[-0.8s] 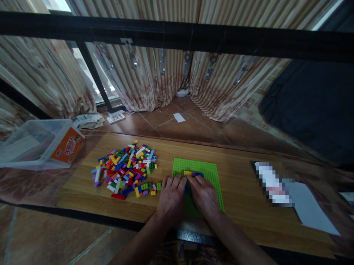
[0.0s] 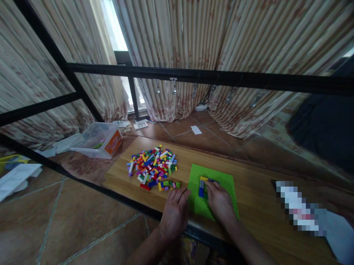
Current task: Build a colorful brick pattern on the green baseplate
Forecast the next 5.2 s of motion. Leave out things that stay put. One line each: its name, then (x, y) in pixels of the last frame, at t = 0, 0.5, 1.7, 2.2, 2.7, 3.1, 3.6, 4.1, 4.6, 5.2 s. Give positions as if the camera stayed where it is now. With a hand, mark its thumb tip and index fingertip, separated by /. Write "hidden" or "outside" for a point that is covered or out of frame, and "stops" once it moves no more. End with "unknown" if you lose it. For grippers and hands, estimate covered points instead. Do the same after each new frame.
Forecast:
dark green brick: hidden (175, 169) (191, 205) (207, 216) (215, 187) (209, 183) stops
left hand: (186, 202)/(193, 192) (142, 181)/(145, 178) (183, 200)/(183, 187) (206, 209)/(204, 211) (198, 184)/(199, 179) (205, 178)/(208, 174) (201, 177)/(208, 174) (205, 180)/(209, 175) (204, 179)/(209, 178) (202, 176)/(207, 172)
right hand: (209, 187)/(203, 182) (180, 174)/(175, 169) (194, 211)/(191, 212) (211, 223)/(205, 213) (218, 191)/(216, 187) (213, 187)/(212, 181) (218, 182)/(217, 178) (215, 182)/(216, 178) (214, 181)/(213, 178) (223, 181)/(217, 176)

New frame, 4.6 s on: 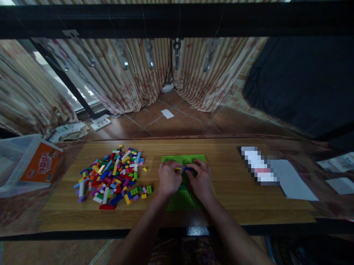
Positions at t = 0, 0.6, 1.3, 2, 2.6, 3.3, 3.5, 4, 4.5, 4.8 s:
left hand: (178, 171)/(183, 168) (173, 170)/(178, 163) (197, 194)/(190, 176) (149, 178)/(149, 167) (157, 175)/(159, 174) (189, 174)/(193, 172) (189, 174)/(192, 174) (187, 175)/(191, 170) (190, 184)/(191, 173) (194, 186)/(190, 172)
right hand: (188, 170)/(187, 166) (196, 167)/(189, 164) (195, 170)/(189, 167) (197, 172)/(193, 169) stops

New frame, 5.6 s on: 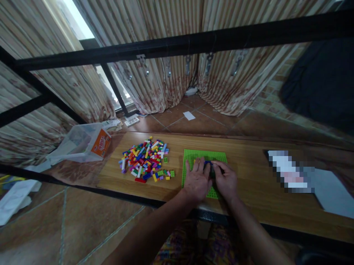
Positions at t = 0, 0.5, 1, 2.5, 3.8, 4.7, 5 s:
lime green square brick: (160, 173) hidden hidden (202, 167) hidden hidden hidden
left hand: (213, 181)/(211, 166) (162, 186)/(163, 179) (162, 179)/(162, 177) (198, 166)/(199, 168) (199, 168)/(202, 164) (198, 166)/(200, 166) (198, 166)/(201, 168)

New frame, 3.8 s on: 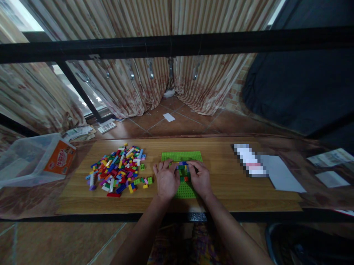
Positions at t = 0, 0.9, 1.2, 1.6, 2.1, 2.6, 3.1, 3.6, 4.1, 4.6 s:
left hand: (176, 171)/(179, 166) (175, 169)/(178, 169) (175, 169)/(178, 170) (174, 166)/(173, 160) stops

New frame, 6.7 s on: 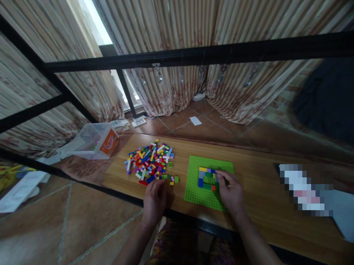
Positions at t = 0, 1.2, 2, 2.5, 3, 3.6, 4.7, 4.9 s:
small lime green brick: (164, 177) (201, 178) (210, 181) (210, 181) (210, 181) hidden hidden hidden
blue brick: hidden hidden hidden (153, 177) (156, 176) (205, 174) (207, 175) (207, 177)
left hand: (163, 189)/(164, 182) (197, 185)/(205, 178) (177, 184)/(183, 180) (152, 182)/(153, 175) (156, 180)/(155, 174) (201, 174)/(205, 177) (202, 178)/(206, 177) (204, 179)/(205, 176)

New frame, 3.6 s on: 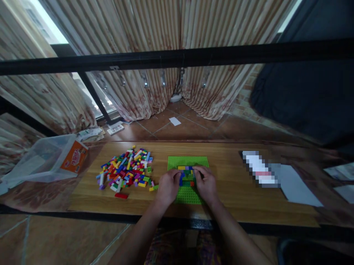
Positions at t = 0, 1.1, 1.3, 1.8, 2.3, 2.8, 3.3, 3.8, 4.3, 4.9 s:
blue brick: (183, 174) (185, 174) (186, 175) stops
left hand: (180, 174)/(183, 176) (182, 178)/(185, 176) (183, 178)/(184, 175) (189, 180)/(185, 179) (184, 177)/(185, 180) (187, 179)/(189, 183) stops
right hand: (197, 171)/(191, 169) (197, 170)/(192, 169) (197, 170)/(192, 169) (197, 170)/(192, 169) (198, 170)/(193, 168) (192, 180)/(191, 181) (193, 179)/(192, 180) (192, 180)/(191, 180) (192, 180)/(190, 178) (193, 180)/(190, 178)

